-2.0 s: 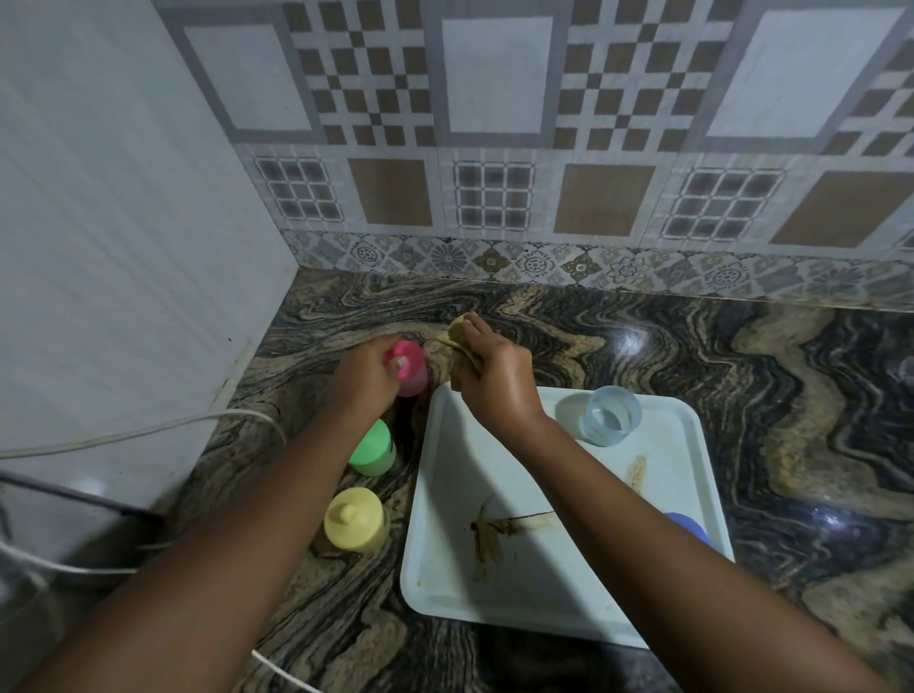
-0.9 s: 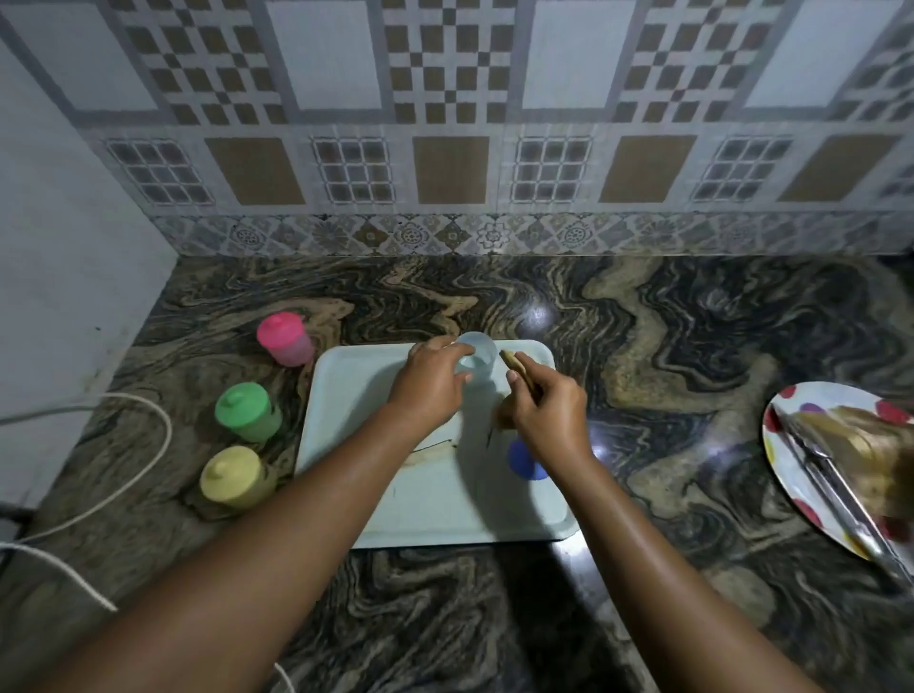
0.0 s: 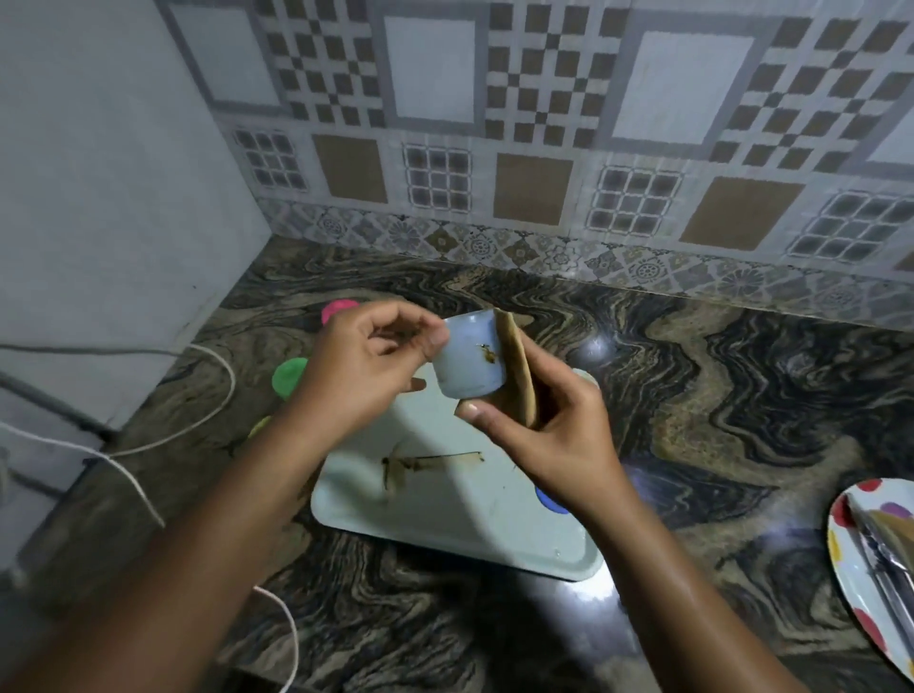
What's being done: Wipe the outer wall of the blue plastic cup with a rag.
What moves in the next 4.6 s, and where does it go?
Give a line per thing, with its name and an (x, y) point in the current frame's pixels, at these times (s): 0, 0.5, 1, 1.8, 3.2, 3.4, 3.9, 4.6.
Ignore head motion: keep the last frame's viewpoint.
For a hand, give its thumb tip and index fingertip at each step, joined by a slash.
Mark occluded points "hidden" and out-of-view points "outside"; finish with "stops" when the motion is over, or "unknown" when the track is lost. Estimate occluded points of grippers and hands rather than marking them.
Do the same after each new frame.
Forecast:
translucent blue plastic cup: (470, 354) (369, 376) (414, 384) (416, 384) (421, 364) (412, 377) (419, 369) (418, 357)
yellow-brown rag: (514, 372) (435, 382) (494, 387) (488, 381) (498, 374) (485, 378) (496, 374) (490, 364)
left hand: (443, 330)/(443, 328) (334, 346)/(354, 333) (367, 340)/(394, 298) (381, 343)/(385, 329) (378, 313)/(401, 279) (395, 331)/(411, 307) (396, 333)/(395, 289) (393, 329)/(401, 278)
right hand: (470, 402)/(498, 326) (353, 442)/(415, 325) (407, 429)/(488, 334) (405, 423)/(499, 333) (404, 407)/(501, 326) (405, 416)/(489, 338) (405, 413)/(503, 331) (399, 407)/(504, 315)

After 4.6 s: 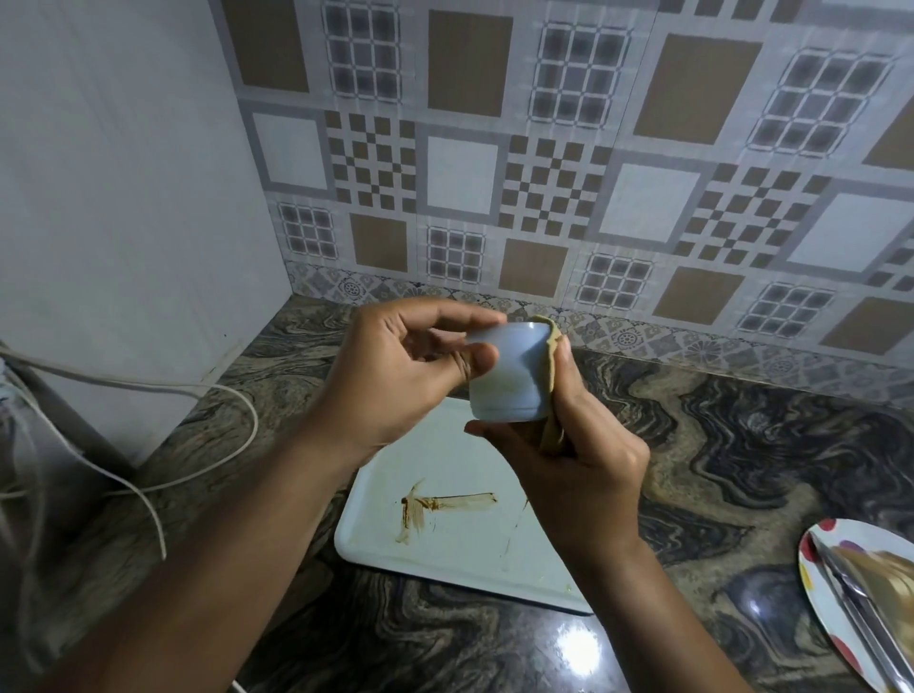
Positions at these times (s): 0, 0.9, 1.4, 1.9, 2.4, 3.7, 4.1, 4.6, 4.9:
left hand: (496, 350)/(501, 316) (510, 359)/(511, 326) (495, 342)/(507, 322) (486, 343)/(498, 318) (487, 348)/(495, 329) (494, 340)/(505, 325) (495, 351)/(503, 329) (515, 348)/(518, 323) (490, 341)/(504, 321)
right hand: (483, 415)/(560, 348) (488, 422)/(561, 359) (484, 422)/(561, 358) (497, 416)/(563, 356) (492, 418)/(558, 356) (489, 418)/(557, 359) (493, 414)/(565, 352) (491, 417)/(560, 358) (516, 406)/(583, 348)

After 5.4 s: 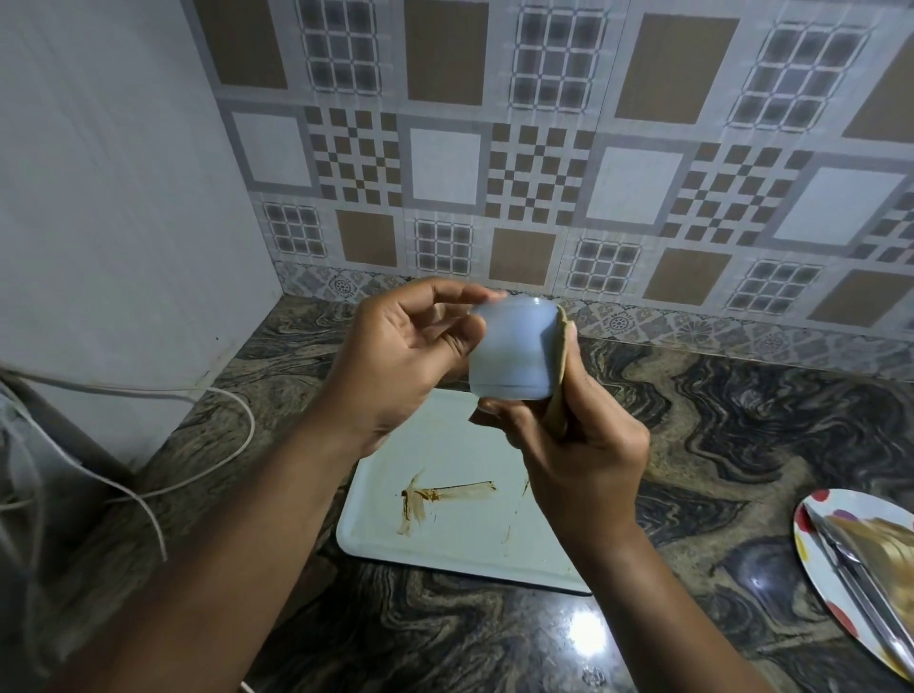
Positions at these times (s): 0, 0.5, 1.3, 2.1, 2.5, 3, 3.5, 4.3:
translucent blue plastic cup: (513, 347) (504, 349) (518, 337) (514, 335) (499, 351) (505, 347) (504, 348) (470, 302)
yellow-brown rag: (560, 373) (547, 371) (564, 368) (557, 354) (537, 360) (547, 361) (543, 354) (452, 394)
left hand: (480, 325)/(490, 302) (476, 323)/(482, 307) (479, 308)/(500, 289) (513, 311)/(514, 269) (510, 323)/(506, 296) (500, 314)/(494, 294) (505, 309)/(505, 298) (447, 280)/(448, 272)
right hand: (502, 385)/(575, 328) (483, 389)/(555, 328) (495, 376)/(569, 319) (490, 380)/(569, 316) (477, 395)/(547, 326) (480, 395)/(560, 323) (478, 388)/(558, 319) (481, 438)/(457, 394)

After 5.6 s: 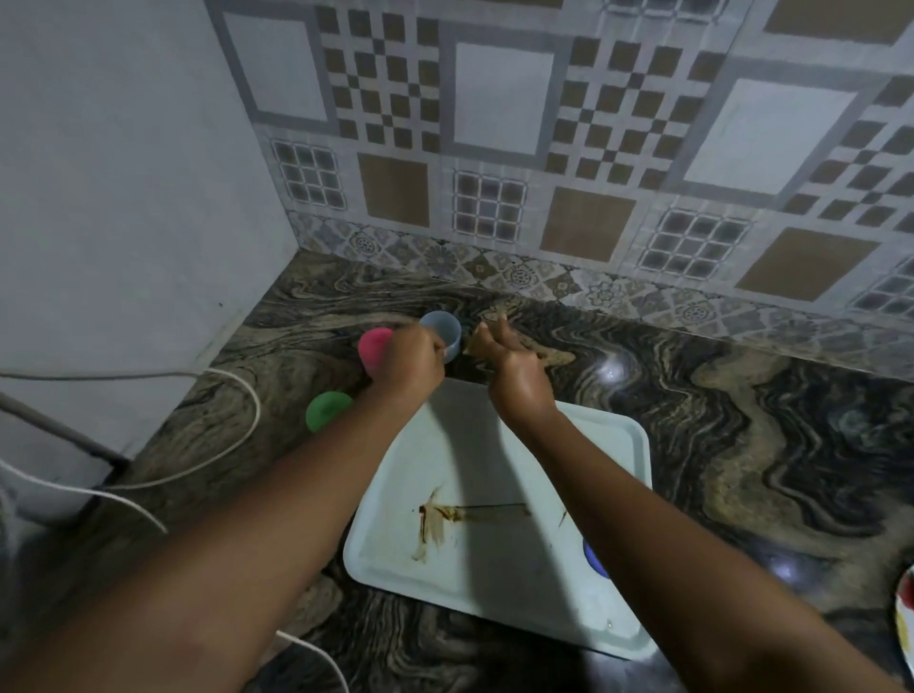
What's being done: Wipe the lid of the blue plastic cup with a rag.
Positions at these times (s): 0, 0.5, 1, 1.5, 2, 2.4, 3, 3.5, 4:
blue spouted cup lid: (596, 557) (596, 557) (596, 557) (596, 557) (622, 546) (603, 542) (489, 536) (484, 549) (515, 552)
yellow-brown rag: (478, 343) (480, 340) (570, 405) (659, 565) (655, 578) (632, 590) (557, 599) (557, 620) (591, 570)
left hand: (427, 353)/(428, 366) (435, 355)/(433, 369) (516, 374)/(509, 357) (612, 553)/(610, 526) (620, 544)/(619, 535) (602, 551)/(577, 501) (468, 579)/(479, 546) (465, 581)/(480, 569) (496, 594)/(480, 499)
right hand: (512, 372)/(482, 325) (510, 372)/(494, 329) (591, 425)/(577, 373) (676, 582)/(660, 529) (687, 596)/(669, 542) (668, 582)/(640, 521) (567, 577)/(560, 542) (525, 601)/(531, 574) (556, 530)/(560, 515)

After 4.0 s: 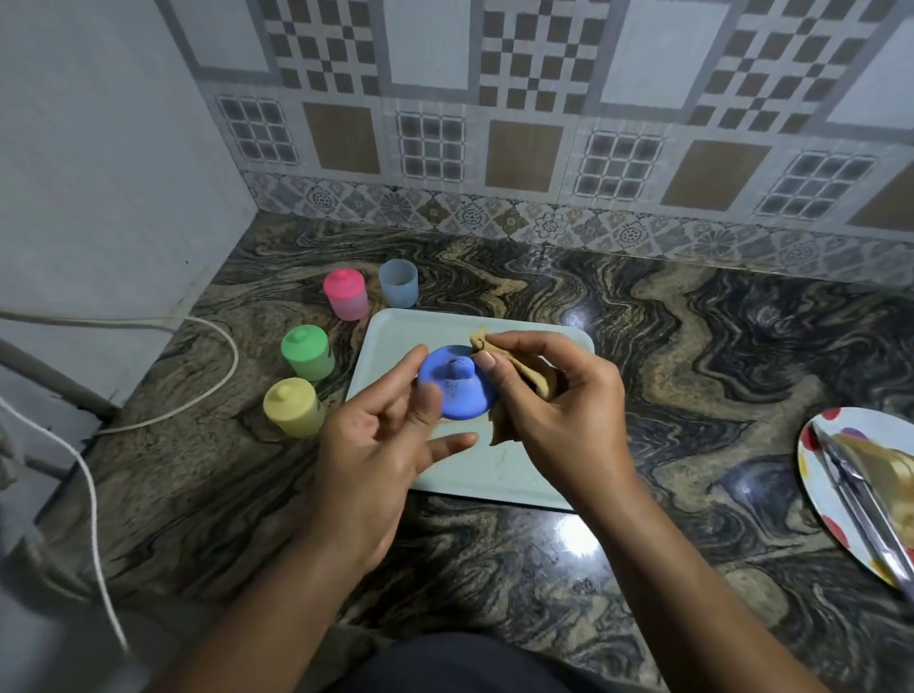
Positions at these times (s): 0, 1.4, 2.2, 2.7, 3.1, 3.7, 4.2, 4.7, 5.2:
blue spouted cup lid: (458, 381) (441, 374) (445, 380) (446, 383) (442, 372) (445, 381) (441, 386) (433, 380) (433, 369)
yellow-brown rag: (517, 383) (517, 382) (517, 384) (516, 382) (511, 401) (516, 384) (506, 376) (508, 388) (517, 384)
left hand: (438, 392)/(427, 346) (446, 392)/(410, 336) (416, 389)/(413, 349) (424, 394)/(419, 352) (428, 395)/(415, 340) (425, 400)/(421, 347) (421, 407)/(416, 352) (407, 397)/(409, 348) (419, 386)/(405, 342)
right hand: (488, 356)/(490, 347) (487, 348)/(486, 358) (486, 354)/(486, 361) (483, 347)/(484, 349) (478, 371)/(481, 373) (479, 367)/(480, 357) (473, 349)/(473, 362) (469, 365)/(467, 369) (483, 356)/(480, 356)

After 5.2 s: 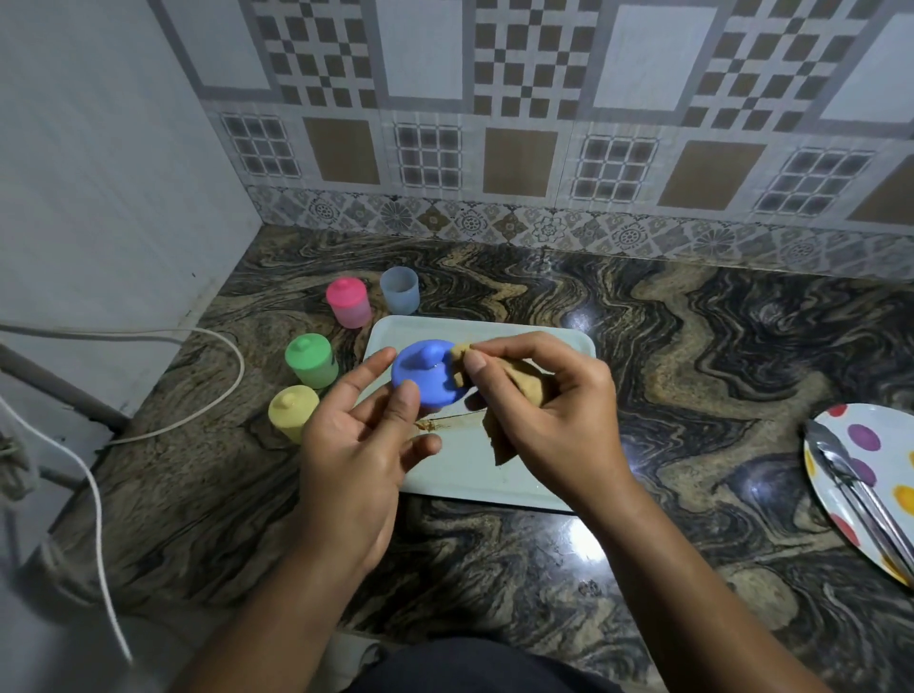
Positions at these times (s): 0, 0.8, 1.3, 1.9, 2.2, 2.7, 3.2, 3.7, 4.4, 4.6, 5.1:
blue spouted cup lid: (430, 373) (422, 376) (428, 373) (420, 369) (425, 374) (449, 377) (430, 376) (430, 385) (462, 402) (436, 375) (443, 386)
yellow-brown rag: (511, 386) (496, 397) (501, 386) (483, 383) (490, 370) (520, 358) (518, 364) (516, 374) (518, 366) (522, 369) (514, 369)
left hand: (414, 389)/(401, 347) (414, 392)/(399, 348) (419, 386)/(406, 341) (423, 387)/(399, 334) (406, 385)/(410, 343) (434, 394)/(418, 341) (409, 392)/(401, 344) (408, 388)/(405, 351) (443, 400)/(446, 362) (419, 389)/(415, 348) (417, 394)/(418, 354)
right hand: (477, 358)/(475, 359) (453, 372)/(457, 368) (463, 362)/(465, 366) (478, 361)/(464, 345) (470, 370)/(475, 352) (490, 343)/(493, 333) (481, 348)/(481, 349) (477, 357)/(478, 355) (477, 350)/(482, 342) (486, 355)/(484, 352) (477, 357)/(480, 349)

